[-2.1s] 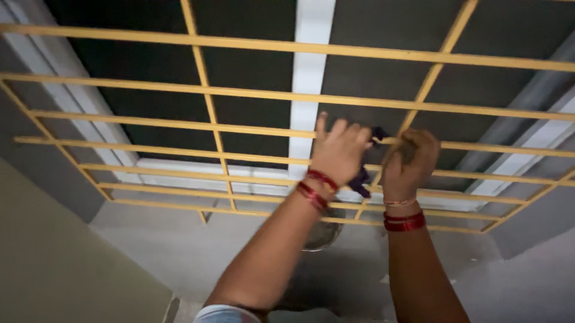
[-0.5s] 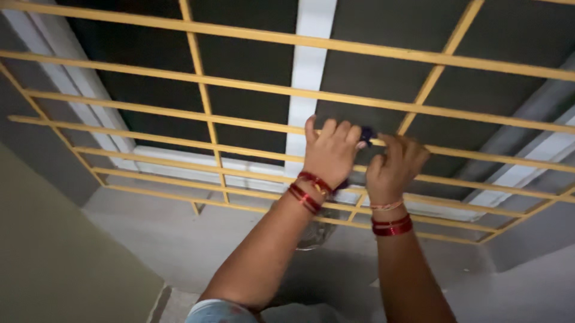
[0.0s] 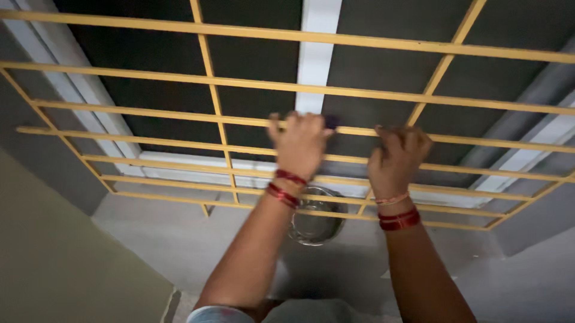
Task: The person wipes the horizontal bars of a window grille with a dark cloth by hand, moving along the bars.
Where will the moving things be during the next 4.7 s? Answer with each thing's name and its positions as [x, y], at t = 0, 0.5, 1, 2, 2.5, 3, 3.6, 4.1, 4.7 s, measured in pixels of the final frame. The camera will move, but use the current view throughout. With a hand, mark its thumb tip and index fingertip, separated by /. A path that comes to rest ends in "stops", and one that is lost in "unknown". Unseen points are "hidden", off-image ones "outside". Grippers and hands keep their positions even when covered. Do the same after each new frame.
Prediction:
dark purple cloth: [329, 124] [290, 127] [271, 145] [288, 146] [276, 142] [253, 94] [279, 123] [277, 118] [269, 130]
left hand: [330, 129]/[321, 121] [283, 137]/[281, 114] [256, 122]/[264, 113] [271, 131]/[286, 116] [263, 126]/[275, 112] [250, 99]/[231, 75] [264, 99]/[254, 92] [262, 95]/[254, 95] [261, 109]/[258, 112]
right hand: [388, 149]/[378, 133] [378, 147]/[372, 131] [373, 145]/[365, 130] [360, 147]/[358, 122] [343, 143]/[336, 119] [344, 146]/[338, 120] [305, 147]/[295, 117] [298, 147]/[288, 119] [300, 144]/[283, 119]

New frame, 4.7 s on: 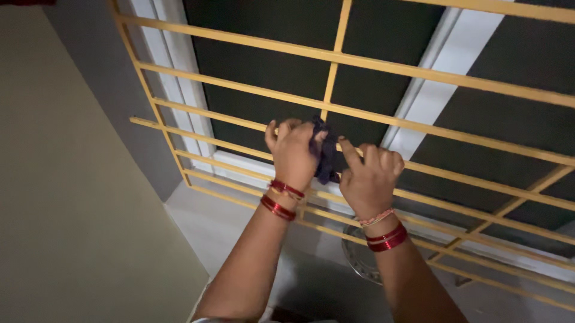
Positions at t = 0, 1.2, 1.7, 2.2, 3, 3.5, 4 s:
dark purple cloth: [325, 151] [338, 145] [335, 152] [337, 140] [331, 153] [326, 151] [301, 143]
left hand: [320, 130]/[317, 133] [318, 128]/[321, 118] [327, 125]/[323, 122] [323, 116]/[320, 107] [327, 132]/[324, 126] [313, 135]/[314, 122] [297, 134]/[304, 130]
right hand: [354, 169]/[341, 142] [353, 158]/[349, 144] [358, 164]/[347, 143] [360, 163]/[348, 139] [360, 163]/[344, 140] [362, 163]/[345, 139] [365, 166]/[355, 138]

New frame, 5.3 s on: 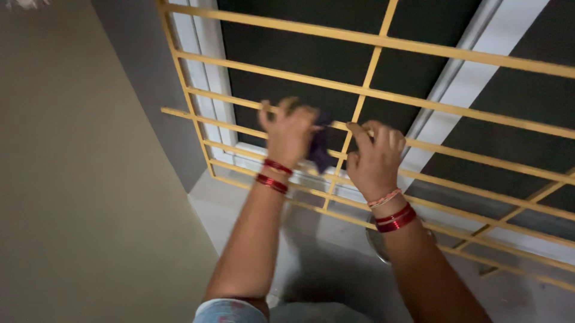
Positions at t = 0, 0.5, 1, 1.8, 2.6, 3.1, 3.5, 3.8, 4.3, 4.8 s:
dark purple cloth: [320, 144] [311, 142] [314, 145] [305, 131] [319, 145] [322, 148] [308, 137] [265, 132] [292, 140] [306, 142]
left hand: [319, 128]/[319, 115] [301, 128]/[305, 115] [307, 127]/[311, 115] [301, 122]/[302, 111] [307, 123]/[317, 117] [314, 129]/[320, 118] [309, 127]/[305, 119] [251, 112]/[260, 106] [275, 115]/[288, 112] [288, 117]/[300, 112]
right hand: [362, 153]/[354, 126] [347, 147]/[345, 123] [343, 148]/[338, 125] [340, 153]/[339, 113] [343, 146]/[342, 116] [350, 150]/[347, 126] [343, 149]/[342, 125] [349, 148]/[346, 128] [352, 149]/[350, 132] [340, 144]/[337, 128]

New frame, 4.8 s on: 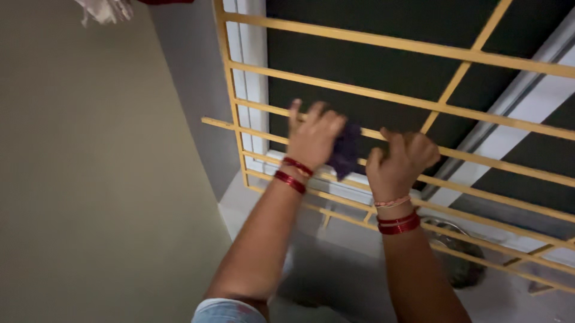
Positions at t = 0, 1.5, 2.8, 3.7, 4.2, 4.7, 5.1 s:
dark purple cloth: [346, 149] [323, 133] [269, 120] [304, 137] [296, 130] [255, 119] [265, 123]
left hand: [329, 123]/[342, 118] [308, 124]/[319, 116] [266, 125]/[262, 111] [285, 150]/[284, 136] [280, 145]/[280, 128] [289, 146]/[287, 122] [289, 144]/[279, 116]
right hand: [384, 152]/[382, 136] [346, 150]/[341, 118] [266, 101]/[264, 89] [298, 114]/[300, 107] [294, 113]/[296, 102] [254, 101]/[256, 91] [258, 101]/[260, 98]

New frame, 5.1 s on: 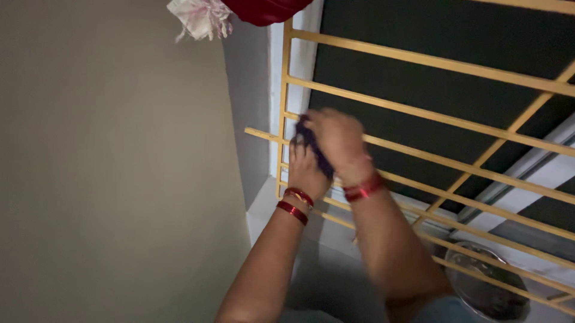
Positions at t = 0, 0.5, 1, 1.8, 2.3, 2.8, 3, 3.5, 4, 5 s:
dark purple cloth: [312, 144] [351, 157] [364, 162] [373, 166] [396, 172] [404, 171] [367, 163] [351, 157] [366, 160] [352, 166]
left hand: [330, 164]/[321, 136] [323, 173]/[322, 153] [334, 175]/[337, 160] [342, 181]/[344, 163] [340, 179]/[346, 159] [341, 178]/[344, 160] [340, 179]/[344, 160] [349, 186]/[345, 166] [329, 170]/[342, 153] [347, 160]/[346, 131]
right hand: [307, 122]/[308, 119] [353, 138]/[359, 128] [369, 145]/[374, 138] [383, 145]/[387, 133] [403, 154]/[408, 142] [413, 151]/[413, 143] [386, 147]/[385, 137] [357, 136]/[354, 128] [369, 141]/[369, 129] [349, 130]/[348, 120]

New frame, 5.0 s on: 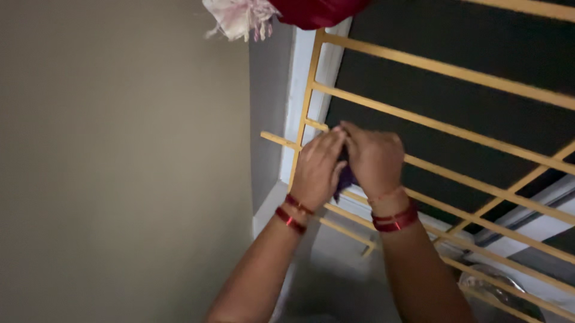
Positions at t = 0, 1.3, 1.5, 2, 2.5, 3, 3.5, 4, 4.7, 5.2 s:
dark purple cloth: [344, 170] [302, 108] [309, 101] [297, 108] [303, 89] [301, 87] [305, 65] [310, 55] [304, 75] [302, 68]
left hand: [341, 164]/[340, 135] [291, 98]/[296, 77] [320, 106]/[306, 85] [323, 106]/[318, 106] [324, 102]/[322, 86] [324, 97]/[322, 80] [312, 68]/[320, 52] [334, 48]/[332, 55] [324, 73]/[322, 79] [324, 68]/[320, 75]
right hand: [343, 133]/[343, 123] [363, 151]/[362, 131] [364, 151]/[364, 131] stops

